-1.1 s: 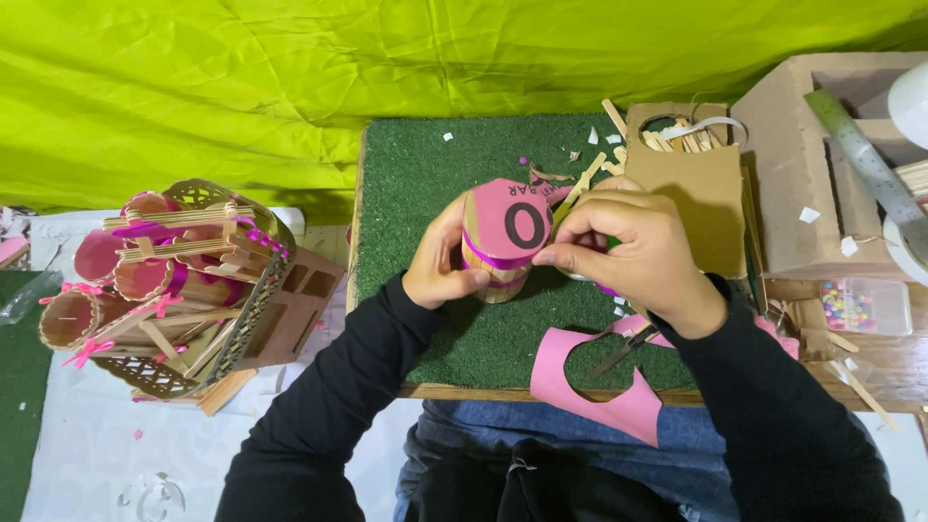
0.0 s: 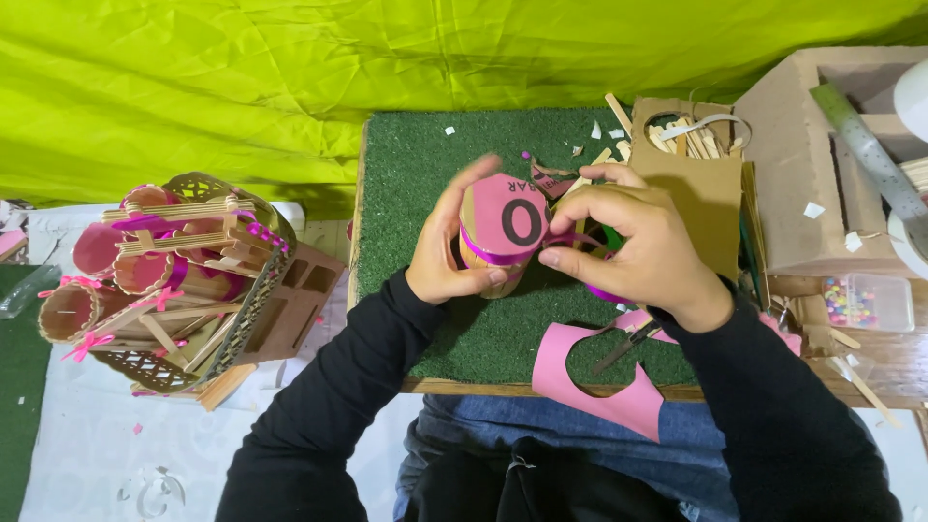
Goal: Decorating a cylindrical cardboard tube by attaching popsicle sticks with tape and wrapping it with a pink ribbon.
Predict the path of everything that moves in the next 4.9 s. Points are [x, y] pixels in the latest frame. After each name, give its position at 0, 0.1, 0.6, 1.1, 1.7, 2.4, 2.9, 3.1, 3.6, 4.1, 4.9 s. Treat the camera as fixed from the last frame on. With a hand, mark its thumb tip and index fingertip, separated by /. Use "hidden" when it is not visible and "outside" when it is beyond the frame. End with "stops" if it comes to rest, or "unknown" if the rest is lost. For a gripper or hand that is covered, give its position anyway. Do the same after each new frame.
cardboard tube with pink paper end: [502, 231] [504, 230] [493, 243] [498, 255] [500, 244] [502, 255] [497, 251] [496, 249] [495, 250] [505, 256] [512, 264]
shiny pink ribbon: [536, 248] [536, 249] [557, 252] [567, 258] [588, 259] [592, 268] [578, 277] [574, 277] [578, 276] [579, 268] [574, 304]
green-handled scissors: [610, 238] [610, 238] [610, 238] [610, 238] [610, 238] [610, 238] [626, 236] [624, 229] [640, 219] [692, 265] hidden
thin tape roll: [583, 244] [583, 244] [583, 244] [583, 244] [583, 244] [583, 244] [586, 251] [581, 256] [568, 259] stops
left hand: [513, 285]/[497, 169] [511, 282]/[481, 152] [532, 308]/[501, 192] [544, 285]/[510, 199] [529, 271]/[508, 196] [545, 287]/[507, 200] [538, 281]/[483, 197] [536, 278]/[469, 190] [536, 279]/[472, 194] [542, 287]/[471, 203] [558, 297]/[474, 211]
right hand: [542, 252]/[557, 236] [542, 248]/[559, 234] [535, 260]/[554, 255] [539, 270]/[558, 269] [673, 267]/[688, 201] [654, 244]/[654, 239] [639, 261]/[624, 232] [638, 258]/[626, 213] [654, 247]/[665, 220] [764, 312]/[729, 218] [637, 279]/[643, 280]

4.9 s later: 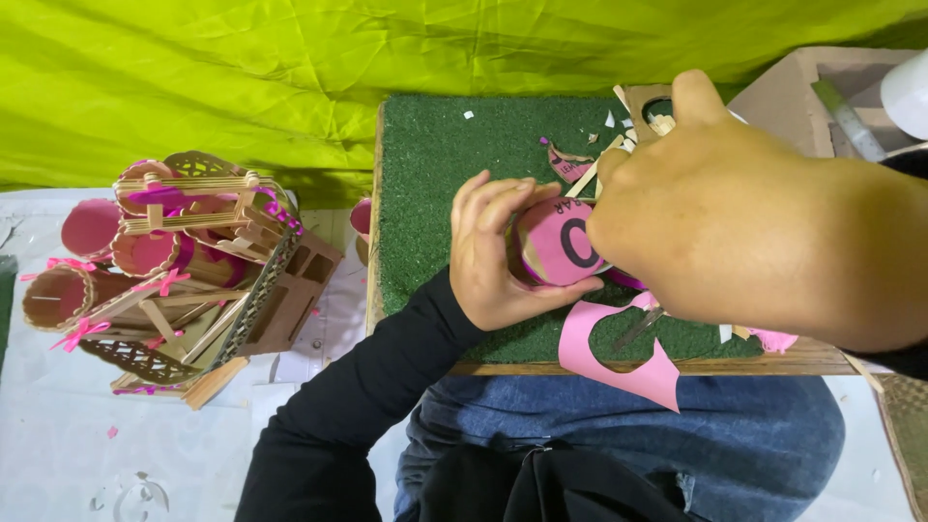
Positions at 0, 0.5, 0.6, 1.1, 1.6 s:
right hand: [688, 251]/[692, 252] [678, 248]/[679, 252] [674, 250]/[675, 250] [717, 269]/[724, 264] [727, 258]/[725, 260]

